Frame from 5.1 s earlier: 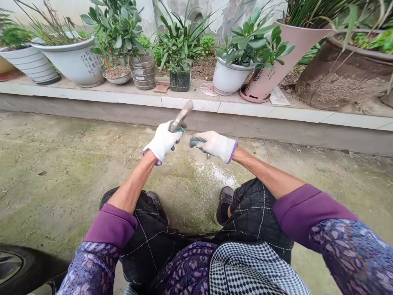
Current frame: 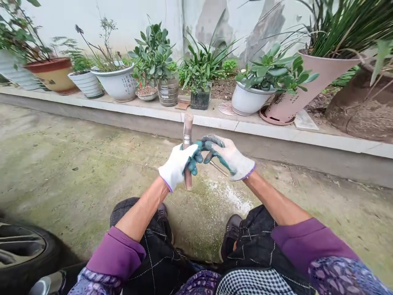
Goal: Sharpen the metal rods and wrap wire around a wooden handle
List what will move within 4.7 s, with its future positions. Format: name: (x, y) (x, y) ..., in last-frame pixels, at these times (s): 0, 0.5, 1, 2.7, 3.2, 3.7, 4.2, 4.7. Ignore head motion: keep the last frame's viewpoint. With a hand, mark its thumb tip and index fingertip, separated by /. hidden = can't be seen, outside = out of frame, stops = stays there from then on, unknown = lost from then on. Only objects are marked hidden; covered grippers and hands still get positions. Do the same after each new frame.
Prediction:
wooden handle wrapped with wire: (187, 152) (174, 144) (192, 146) (200, 157) (193, 153) (204, 163) (202, 158) (203, 159)
left hand: (202, 143)/(197, 152) (190, 144)/(186, 145) (202, 154)/(200, 152) (197, 162)/(198, 159) (204, 161)/(205, 155) (215, 171)/(211, 169) (213, 167)/(209, 161) (207, 171)/(206, 157)
right hand: (206, 146)/(201, 145) (210, 155)/(208, 155) (197, 161)/(200, 159) unknown

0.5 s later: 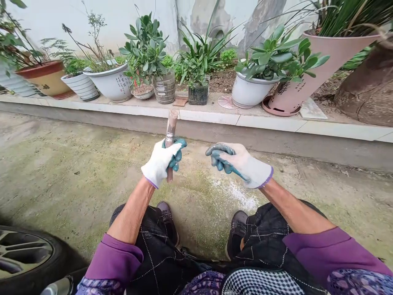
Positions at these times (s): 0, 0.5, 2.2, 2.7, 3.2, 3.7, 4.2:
wooden handle wrapped with wire: (170, 144) (190, 145) (200, 156) (192, 152) (204, 162) (202, 156) (203, 157)
left hand: (187, 143)/(184, 145) (201, 153)/(199, 151) (196, 161)/(197, 157) (204, 160)/(205, 153) (216, 171)/(212, 169) (213, 166)/(209, 160) (207, 169)/(206, 155)
right hand: (210, 154)/(208, 154) (195, 161)/(199, 159) unknown

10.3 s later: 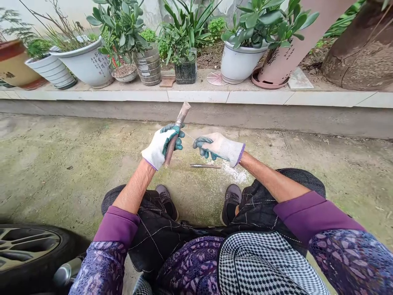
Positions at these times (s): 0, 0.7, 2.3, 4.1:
wooden handle wrapped with wire: (176, 134) (189, 137) (184, 139) (187, 145)
thin stick with coiled wire: (206, 166) (205, 169) (206, 186) hidden
left hand: (180, 131)/(181, 127) (194, 127)/(196, 133) (189, 147)/(183, 142) (186, 155)/(182, 152)
right hand: (200, 147)/(193, 148) (192, 112)/(194, 120) (179, 140)/(194, 142) unknown

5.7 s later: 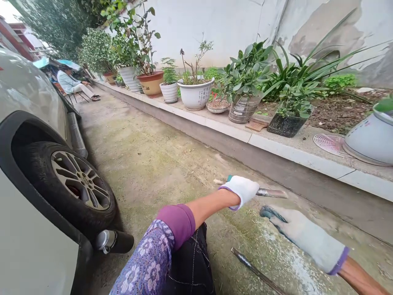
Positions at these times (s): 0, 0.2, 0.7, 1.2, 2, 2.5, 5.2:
wooden handle wrapped with wire: (253, 190) (259, 211) (282, 198) (269, 193) (268, 181) (263, 207) (266, 205)
thin stick with coiled wire: (258, 272) (260, 275) (278, 274) (286, 272) (282, 270) (270, 268) (251, 256)
left hand: (251, 194)/(251, 196) (252, 209)/(254, 212) (290, 218)/(280, 214) (265, 202)/(265, 203) (266, 184)/(260, 183) (264, 212)/(262, 212) (264, 206)/(261, 203)
right hand: (267, 214)/(260, 214) (277, 207)/(271, 209) (287, 209)/(286, 213) (285, 220)/(279, 221) (289, 212)/(274, 211) (306, 200)/(296, 199) (302, 204)/(291, 205)

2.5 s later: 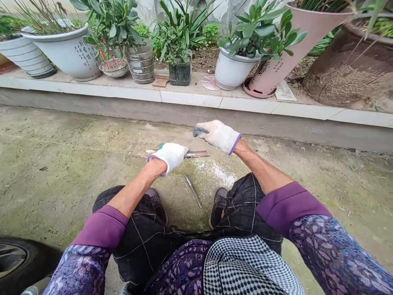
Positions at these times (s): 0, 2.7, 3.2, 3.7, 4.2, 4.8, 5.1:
wooden handle wrapped with wire: (181, 154) (181, 151) (176, 149) (182, 151) (172, 151) (172, 143) (177, 159)
thin stick with coiled wire: (193, 191) (182, 192) (181, 198) (175, 204) (170, 201) (172, 199) (171, 192)
left hand: (182, 157)/(181, 158) (180, 153)/(178, 152) (174, 149)/(174, 151) (178, 155)/(181, 153) (171, 152)/(172, 154) (172, 145)/(173, 147) (174, 161)/(175, 163)
right hand: (199, 134)/(195, 136) (197, 138)/(194, 142) (189, 152)/(189, 156) (186, 155)/(188, 157) (183, 156)/(183, 159) (182, 156)/(182, 160) (188, 152)/(189, 155)

